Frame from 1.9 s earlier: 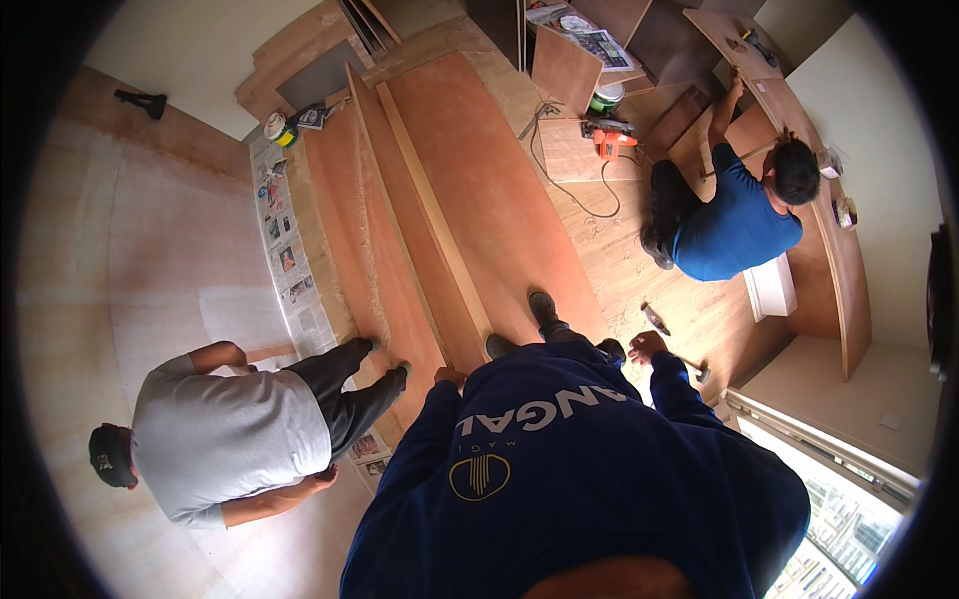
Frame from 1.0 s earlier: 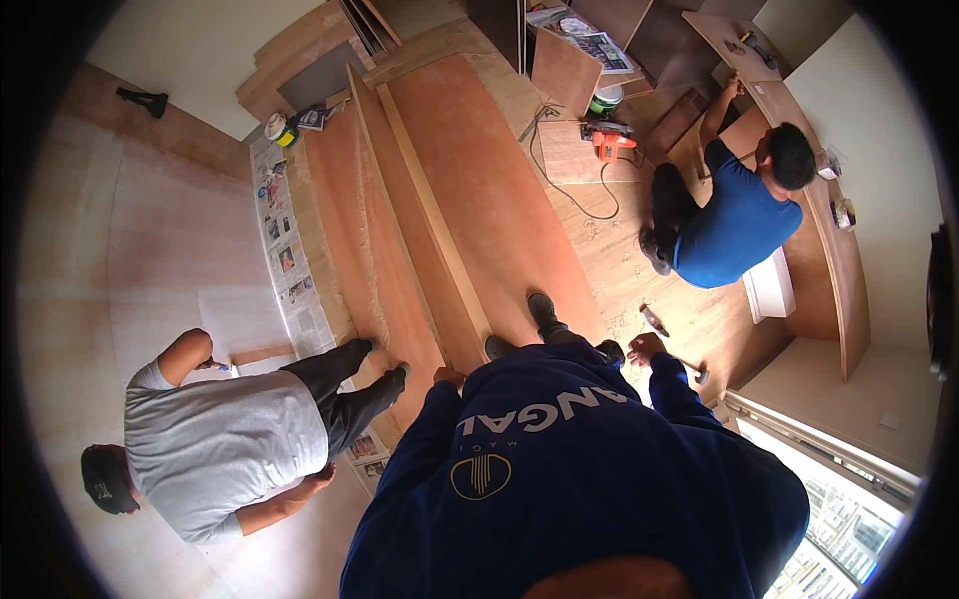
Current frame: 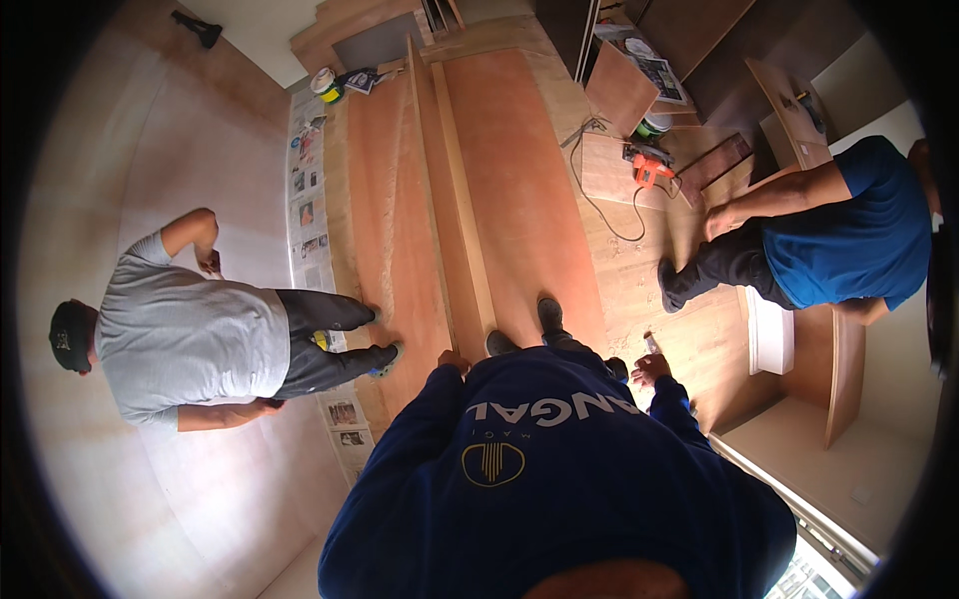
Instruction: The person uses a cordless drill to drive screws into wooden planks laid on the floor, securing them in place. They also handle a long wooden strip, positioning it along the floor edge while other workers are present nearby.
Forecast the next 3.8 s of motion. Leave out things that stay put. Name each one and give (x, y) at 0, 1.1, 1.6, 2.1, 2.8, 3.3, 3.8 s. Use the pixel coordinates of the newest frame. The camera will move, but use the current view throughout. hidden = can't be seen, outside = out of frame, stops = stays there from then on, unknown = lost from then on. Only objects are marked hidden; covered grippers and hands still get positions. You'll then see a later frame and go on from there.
long narrow plywood board: (437, 195) (438, 195) (439, 194) (439, 193) (441, 196) (437, 197) (450, 210)

